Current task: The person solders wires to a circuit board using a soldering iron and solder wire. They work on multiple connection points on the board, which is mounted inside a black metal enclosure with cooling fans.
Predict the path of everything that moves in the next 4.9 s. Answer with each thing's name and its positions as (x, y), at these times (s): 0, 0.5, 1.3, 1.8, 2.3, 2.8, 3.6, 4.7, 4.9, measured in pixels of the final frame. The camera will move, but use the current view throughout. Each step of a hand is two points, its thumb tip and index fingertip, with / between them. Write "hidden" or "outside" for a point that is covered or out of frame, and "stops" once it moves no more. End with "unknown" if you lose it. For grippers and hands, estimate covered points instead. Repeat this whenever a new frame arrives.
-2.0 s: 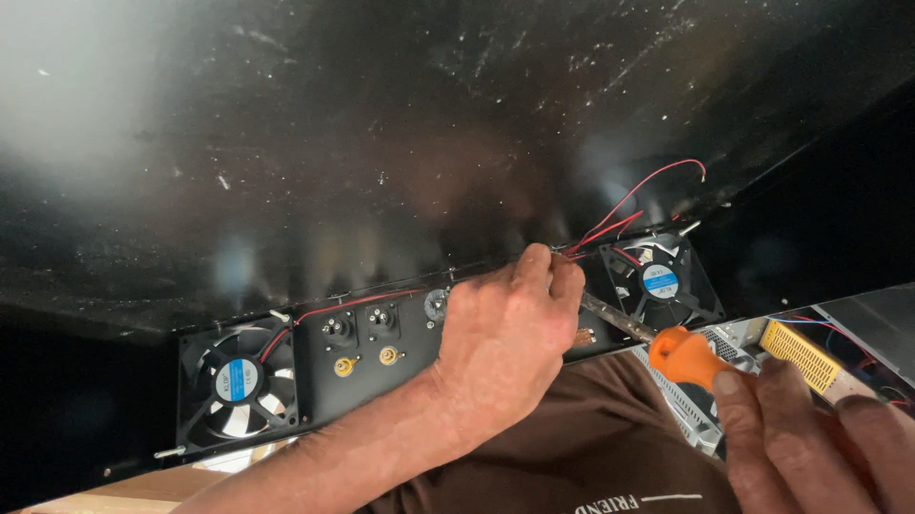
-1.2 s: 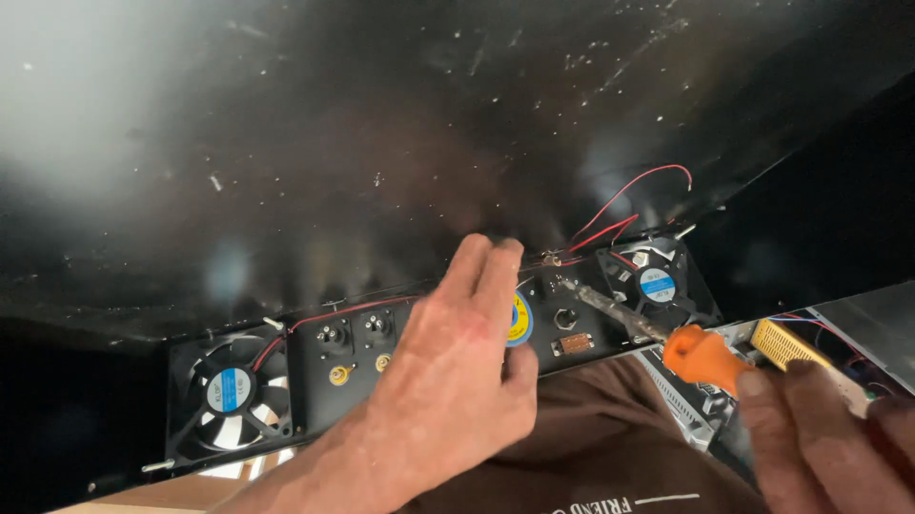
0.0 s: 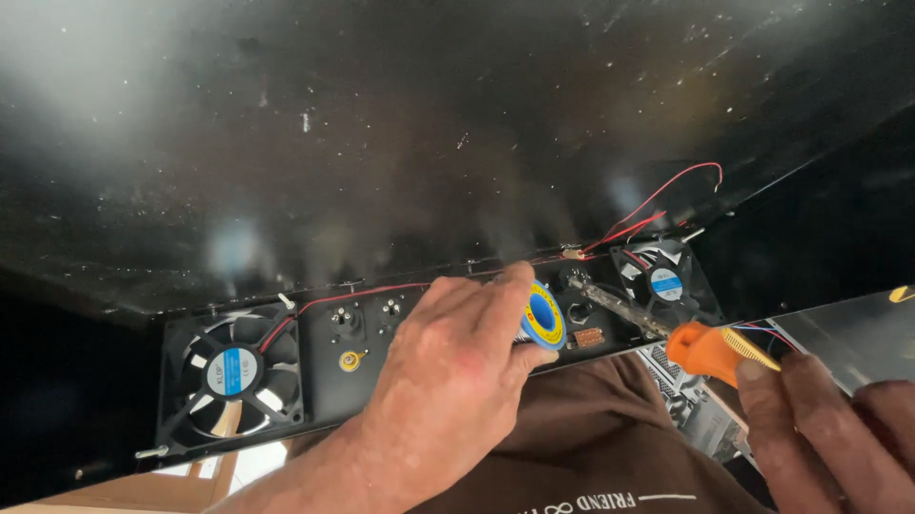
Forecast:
orange-handled soldering iron: (695, 347) (692, 350) (696, 356) (701, 356) (797, 388) (695, 326) (889, 316) (735, 331) (727, 323)
blue and yellow solder wire spool: (538, 317) (536, 327) (530, 326) (535, 328) (526, 345) (621, 390) (567, 396) (512, 332) (512, 331)
left hand: (547, 347)/(530, 278) (495, 321)/(534, 271) (495, 315)/(525, 269) (493, 322)/(530, 276) (534, 370)/(539, 279) (641, 419)/(639, 332) (649, 420)/(618, 330) (455, 309)/(492, 267) (464, 302)/(492, 265)
right hand: (754, 407)/(755, 362) (753, 400)/(751, 368) (752, 419)/(762, 365) (760, 415)/(771, 367) (811, 412)/(817, 394) (668, 381)/(675, 343) (737, 381)/(750, 379) (781, 395)/(774, 306) (774, 390)/(763, 297)

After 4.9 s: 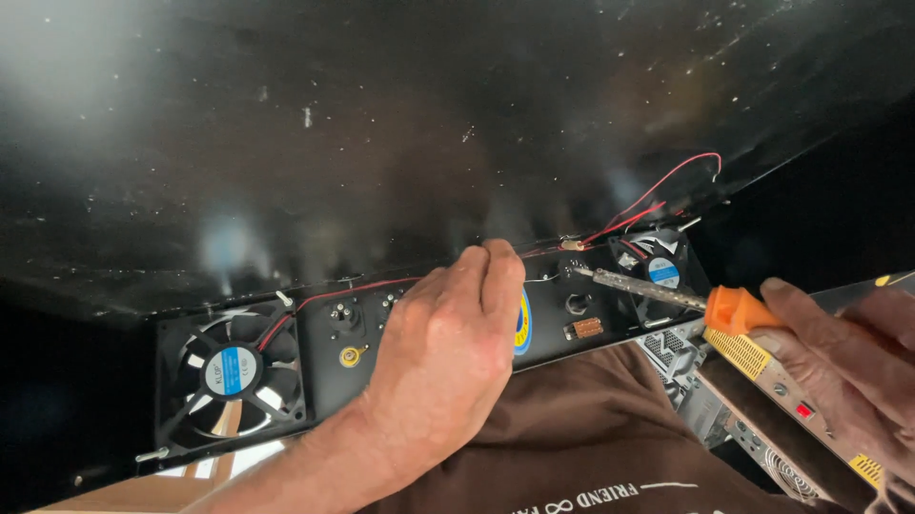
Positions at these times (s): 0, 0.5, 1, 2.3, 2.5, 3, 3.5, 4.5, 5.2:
orange-handled soldering iron: (729, 310) (726, 310) (725, 309) (726, 308) (729, 307) (722, 309) (728, 307) (729, 304) (761, 307)
blue and yellow solder wire spool: (520, 323) (523, 324) (521, 325) (533, 330) (536, 329) (543, 333) (542, 330) (553, 332) (585, 332)
left hand: (470, 294)/(498, 256) (474, 291)/(502, 257) (472, 295)/(502, 256) (486, 292)/(509, 260) (484, 288)/(513, 263) (502, 287)/(520, 258) (497, 286)/(519, 259) (492, 284)/(524, 255) (536, 277)/(560, 251)
right hand: (775, 375)/(766, 284) (767, 362)/(764, 274) (773, 373)/(764, 274) (778, 377)/(765, 277) (782, 380)/(772, 278) (771, 377)/(761, 278) (773, 382)/(768, 280) (758, 302)/(794, 368) (804, 328)/(794, 309)

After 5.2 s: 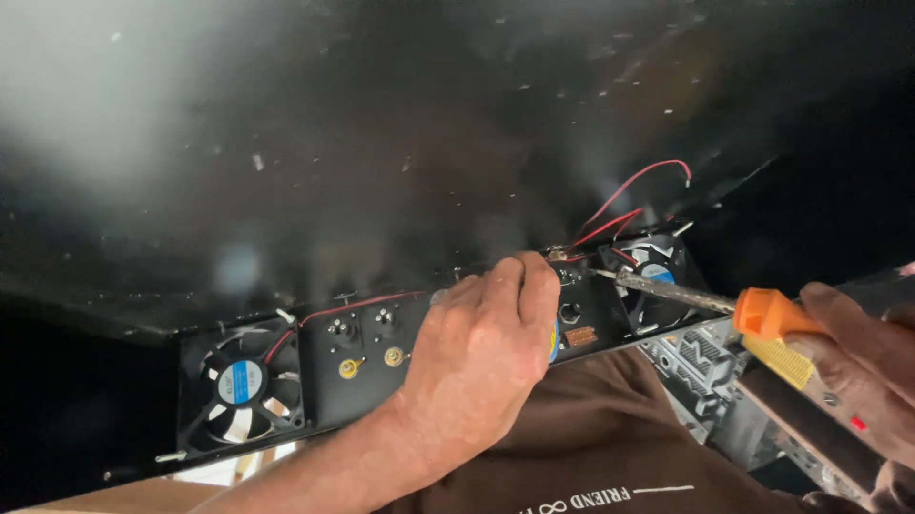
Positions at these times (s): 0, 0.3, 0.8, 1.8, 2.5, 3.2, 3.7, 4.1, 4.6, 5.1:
orange-handled soldering iron: (758, 313) (739, 314) (753, 311) (782, 323) (791, 331) (787, 333) (774, 341) (785, 344) stops
blue and yellow solder wire spool: (553, 343) (583, 324) (634, 321) stops
left hand: (506, 292)/(526, 267) (544, 282)/(565, 263) (593, 276)/(608, 249) (590, 287)/(622, 251) (599, 285)/(629, 250) (587, 293)/(626, 253) (586, 290)/(628, 253) (593, 288)/(629, 253) (592, 289)/(627, 252) (600, 284)/(631, 250)
right hand: (803, 333)/(791, 313) (780, 358)/(793, 296) (768, 330)/(802, 283) (788, 336)/(821, 308) (822, 347)/(824, 321) (808, 341)/(823, 327) (828, 347)/(814, 343) (840, 358)/(823, 352) (828, 358)/(826, 357) (829, 360)/(826, 364)

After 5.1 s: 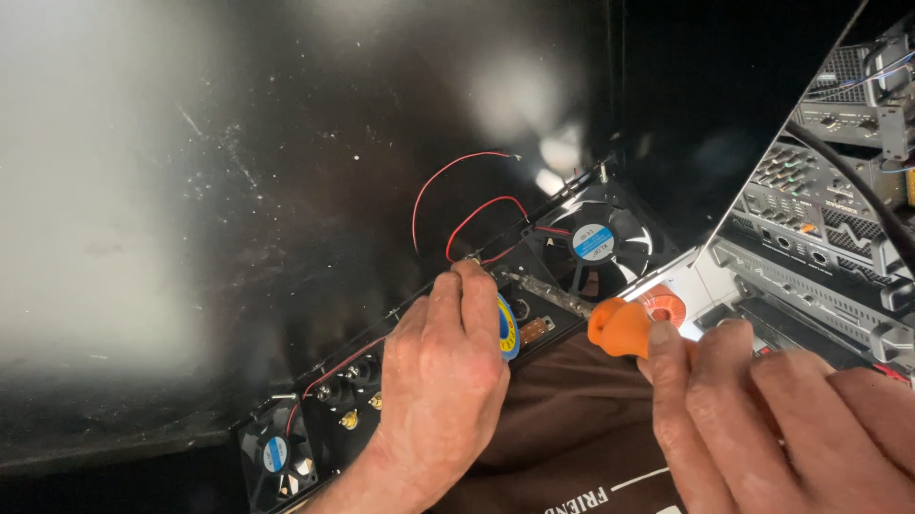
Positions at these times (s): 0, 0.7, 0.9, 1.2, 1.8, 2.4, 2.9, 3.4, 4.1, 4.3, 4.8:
orange-handled soldering iron: (616, 326) (627, 324) (620, 325) (623, 325) (566, 325) (552, 322) (550, 327) (548, 326) (556, 321) (556, 320) (539, 323)
blue and yellow solder wire spool: (508, 328) (504, 333) (502, 337) (461, 337) (449, 324) (447, 327) (458, 325) (462, 323) (468, 318) (468, 320) (398, 357)
left hand: (453, 307)/(466, 263) (450, 329)/(467, 270) (448, 338)/(465, 274) (428, 358)/(433, 282) (422, 354)/(425, 289) (419, 354)/(423, 289) (424, 351)/(431, 286) (426, 348)/(439, 286) (434, 345)/(445, 277) (435, 341)/(447, 275) (383, 364)/(374, 304)
right hand: (674, 326)/(674, 331) (678, 338)/(689, 333) (672, 329)/(686, 332) (663, 340)/(688, 330) (593, 342)/(623, 304) (574, 339)/(608, 301) (580, 340)/(609, 312) (580, 345)/(609, 310) (587, 331)/(612, 310) (586, 331)/(612, 311) (590, 339)/(594, 309)

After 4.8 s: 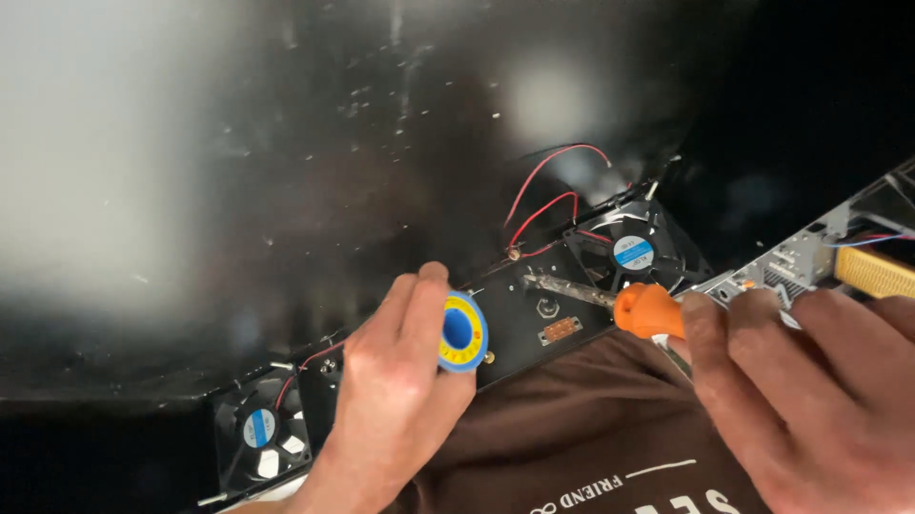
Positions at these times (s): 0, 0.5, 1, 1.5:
orange-handled soldering iron: (643, 310) (628, 318) (629, 318) (602, 321)
blue and yellow solder wire spool: (457, 331) (382, 366) (340, 396) (316, 409)
left hand: (434, 337)/(448, 272) (349, 369)/(351, 307) (308, 376)/(312, 329) (293, 363)/(300, 338)
right hand: (704, 328)/(704, 302) (700, 372)/(670, 307) (693, 414)/(677, 316) (693, 406)/(611, 342)

